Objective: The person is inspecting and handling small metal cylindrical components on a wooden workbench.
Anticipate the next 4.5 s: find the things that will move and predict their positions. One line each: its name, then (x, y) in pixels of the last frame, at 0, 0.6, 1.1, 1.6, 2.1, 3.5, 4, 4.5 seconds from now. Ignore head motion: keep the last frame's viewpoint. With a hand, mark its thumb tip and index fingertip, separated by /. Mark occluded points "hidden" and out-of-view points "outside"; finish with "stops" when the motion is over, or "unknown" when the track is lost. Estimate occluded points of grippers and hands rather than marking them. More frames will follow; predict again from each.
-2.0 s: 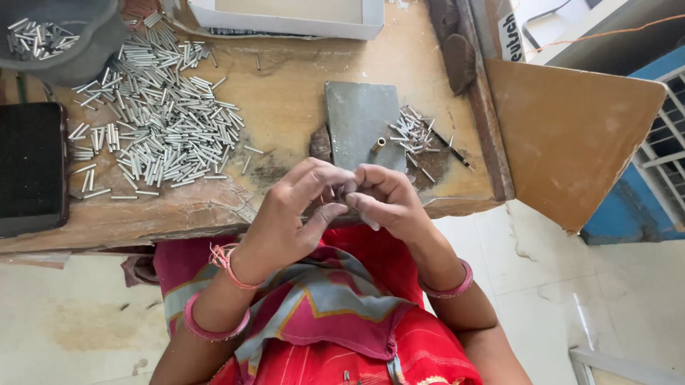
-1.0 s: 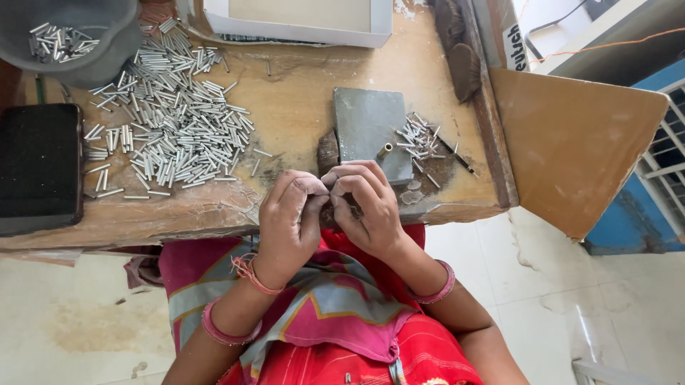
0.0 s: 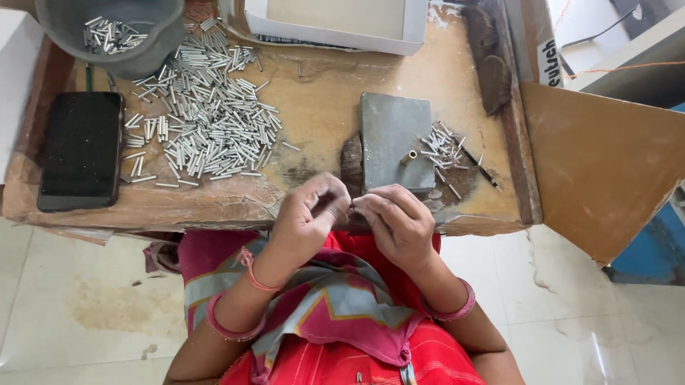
small silver-white tube: (351, 202) hidden hidden (383, 206) (387, 221) (393, 220) (389, 209) (394, 206)
left hand: (343, 202)/(343, 205) (349, 191)/(357, 182) (371, 213)/(379, 203) (379, 214)/(375, 210) (381, 224)/(373, 220) (389, 222)/(382, 219) (385, 214)/(383, 220) (388, 210)/(390, 206)
right hand: (364, 207)/(364, 199) (373, 201)/(376, 197) (392, 206)/(387, 203) (405, 222)/(405, 215) (403, 224)/(401, 220) (400, 223)/(403, 216) (392, 220)/(392, 213) (393, 218)/(406, 203)

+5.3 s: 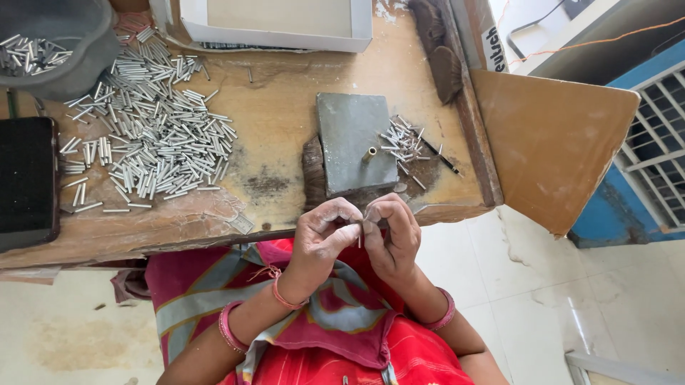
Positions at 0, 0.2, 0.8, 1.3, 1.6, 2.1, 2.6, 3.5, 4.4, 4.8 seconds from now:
small silver-white tube: (360, 237) (354, 235) hidden hidden hidden (320, 222) (336, 234) (362, 177) hidden hidden
left hand: (355, 229)/(358, 227) (350, 227)/(352, 223) (299, 235)/(300, 226) (310, 241)/(309, 223) (281, 209)/(283, 201) (318, 225)/(314, 217) (329, 235)/(321, 233) (328, 184)/(327, 165) (289, 216)/(289, 184) (305, 204)/(295, 176)
right hand: (369, 220)/(372, 217) (367, 220)/(370, 215) (349, 210)/(353, 208) (331, 209)/(329, 196) (318, 190)/(315, 178) (332, 225)/(331, 220) (350, 233)/(349, 228) (375, 177)/(379, 174) (320, 207)/(314, 197) (319, 216)/(316, 201)

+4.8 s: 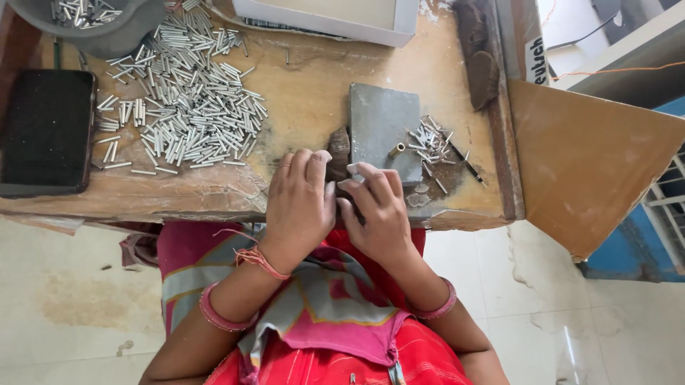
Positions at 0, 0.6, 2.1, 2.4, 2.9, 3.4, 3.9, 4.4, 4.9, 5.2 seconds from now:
left hand: (331, 186)/(326, 157) (334, 110)/(354, 107) (334, 168)/(335, 162) (329, 160)/(337, 150) (357, 213)/(363, 206) (350, 213)/(352, 206) (336, 181)/(337, 170) (350, 179)/(351, 160) (333, 182)/(333, 172) (265, 172)/(272, 160)
right hand: (344, 200)/(344, 183) (351, 182)/(348, 171) (350, 219)/(350, 204) (355, 219)/(354, 213) (374, 214)/(367, 213) (370, 213)/(374, 206) (387, 207)/(390, 203) stops

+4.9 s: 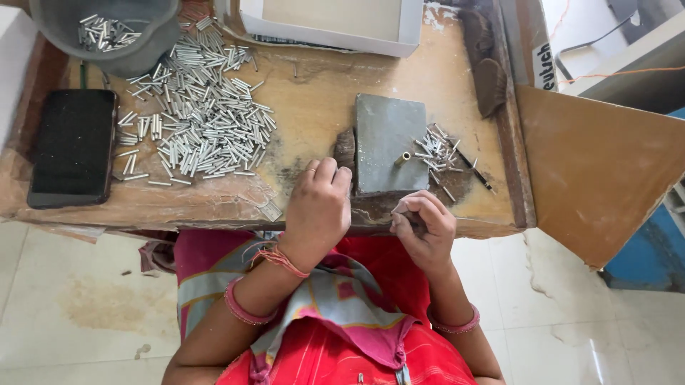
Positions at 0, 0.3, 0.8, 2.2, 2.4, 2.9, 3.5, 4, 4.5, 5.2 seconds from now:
small silver-white tube: hidden hidden hidden hidden (389, 210) (388, 216) (394, 217) (397, 220) (403, 223) (407, 229)
left hand: (344, 190)/(344, 182) (280, 181)/(286, 169) (257, 169)/(255, 167) (376, 218)/(390, 211) (379, 215)/(377, 211) (381, 220)/(372, 215) (387, 220)/(380, 214) (393, 221)/(385, 218) (394, 221)/(389, 224) (400, 226)/(391, 232)
right hand: (398, 213)/(399, 210) (399, 212)/(400, 208) (398, 211)/(401, 206) (399, 220)/(395, 212) (402, 218)/(406, 214) (401, 220)/(400, 216) (412, 222)/(410, 212) (406, 225)/(408, 214) (411, 226)/(417, 218) (412, 231)/(417, 226)

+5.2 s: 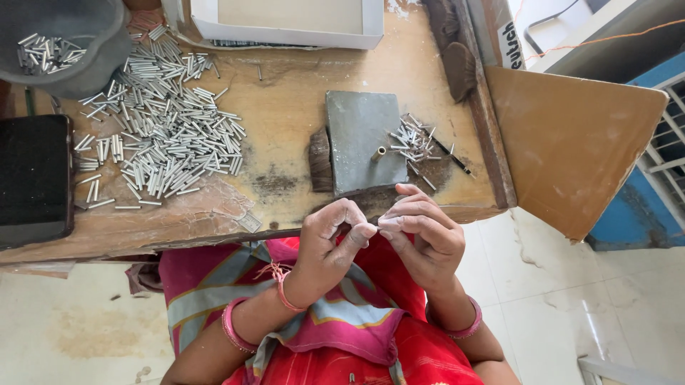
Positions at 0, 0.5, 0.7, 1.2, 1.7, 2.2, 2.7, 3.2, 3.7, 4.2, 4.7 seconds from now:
small silver-white tube: (378, 228) (381, 176) hidden hidden hidden hidden hidden hidden hidden hidden hidden
left hand: (371, 225)/(363, 232) (355, 173)/(350, 167) (325, 146)/(318, 117) (313, 123)/(321, 118) (309, 142)/(307, 138) (313, 183)/(313, 172) (319, 179)/(319, 174) (304, 186)/(304, 150) (344, 220)/(342, 218) (332, 213)/(331, 212) (245, 173)/(251, 164)
right hand: (382, 229)/(387, 224) (391, 176)/(395, 174) (422, 148)/(434, 140) (325, 199)/(323, 188) (323, 177)/(320, 164) (325, 181)/(324, 170) (338, 223)/(337, 216) (338, 229)/(339, 223) (356, 223)/(350, 217) (351, 216)/(353, 208) (359, 211)/(361, 207)

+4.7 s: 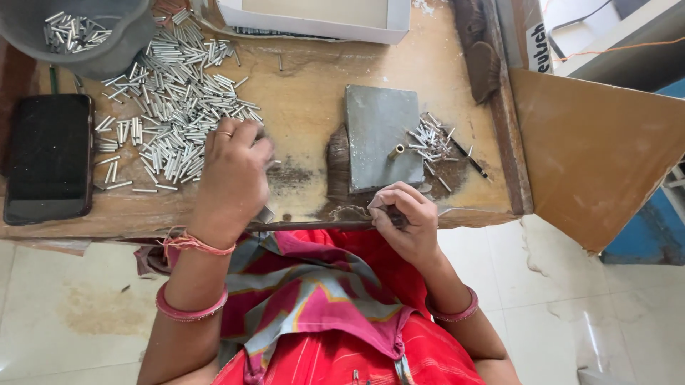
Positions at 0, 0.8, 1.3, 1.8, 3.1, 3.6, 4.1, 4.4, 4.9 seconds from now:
small silver-white tube: hidden hidden (377, 208) (377, 215) (386, 219) (390, 223) (415, 179) (429, 154) hidden
left hand: (265, 163)/(272, 154) (368, 203)/(374, 192) (367, 225)/(376, 214) (370, 218)/(358, 214) (380, 224)/(372, 222) (384, 227)/(375, 224) (384, 205)/(377, 208) (370, 203)/(347, 157) (334, 196)/(328, 147)
right hand: (376, 207)/(378, 204) (390, 195)/(383, 198) (392, 222)/(386, 210) (393, 217)/(393, 212) (396, 223)/(399, 215) (398, 226)/(403, 218) (390, 208)/(393, 198) (437, 159)/(442, 153) (351, 179)/(348, 169)

